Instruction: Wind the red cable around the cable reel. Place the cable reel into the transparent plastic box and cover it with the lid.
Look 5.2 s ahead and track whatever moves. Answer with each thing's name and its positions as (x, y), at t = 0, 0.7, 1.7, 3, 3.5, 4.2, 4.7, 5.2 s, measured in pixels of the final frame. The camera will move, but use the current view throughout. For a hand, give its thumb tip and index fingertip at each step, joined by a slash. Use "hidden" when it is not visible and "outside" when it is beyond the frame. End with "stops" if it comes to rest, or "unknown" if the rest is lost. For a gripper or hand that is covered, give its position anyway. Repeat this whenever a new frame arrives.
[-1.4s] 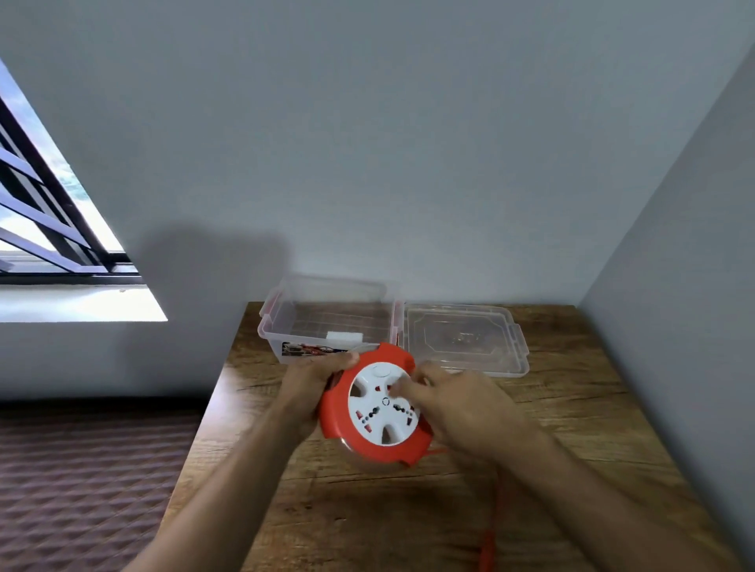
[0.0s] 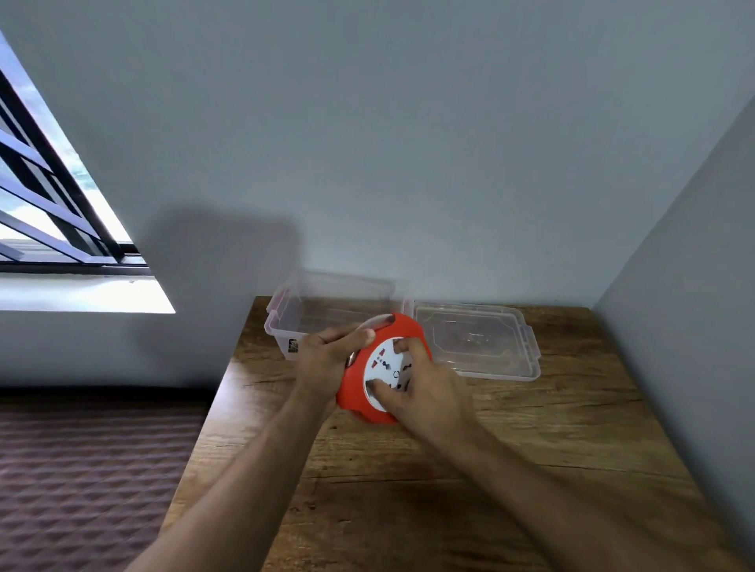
red and white cable reel: (387, 369) (378, 418) (398, 468) (405, 473) (417, 431) (372, 342) (374, 366) (373, 366)
transparent plastic box: (330, 316) (330, 316) (330, 316) (330, 316) (330, 316) (330, 316) (330, 316) (376, 365)
left hand: (370, 335)/(378, 324) (378, 368)/(371, 368) (368, 430)/(364, 432) (369, 432)/(334, 428) (398, 415)/(376, 412) (348, 336)/(327, 320) (366, 353)/(340, 323) (359, 363)/(344, 323)
right hand: (367, 383)/(395, 340) (388, 441)/(354, 409) (418, 475)/(388, 452) (444, 422)/(440, 441) (434, 405)/(439, 393) (382, 321)/(387, 301) (392, 347)/(398, 345) (440, 369)/(438, 370)

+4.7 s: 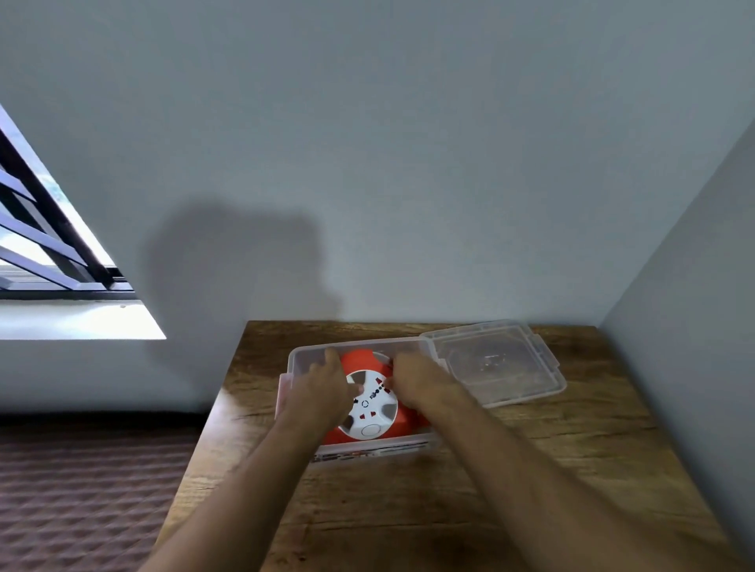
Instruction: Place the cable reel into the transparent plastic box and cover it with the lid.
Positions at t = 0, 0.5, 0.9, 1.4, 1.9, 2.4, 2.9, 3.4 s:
transparent plastic box: (363, 401) (365, 407) (366, 410) (369, 420) (361, 424) (363, 424) (365, 419) (369, 417)
transparent plastic lid: (493, 362) (493, 362) (492, 357) (428, 286) (364, 388) (364, 396) (366, 396) (369, 399)
left hand: (358, 385)/(331, 353) (351, 396)/(335, 353) (326, 386)/(330, 353) (293, 364)/(298, 351) (300, 380)/(286, 363) (302, 407)/(291, 403) (296, 398)/(285, 403) (296, 394)/(298, 414)
right hand: (386, 378)/(393, 374) (438, 400)/(437, 400) (452, 390)/(456, 389) (451, 328)/(471, 333) (441, 388)/(456, 411) (445, 407)/(443, 403) (438, 398)/(450, 397) (447, 398)/(454, 394)

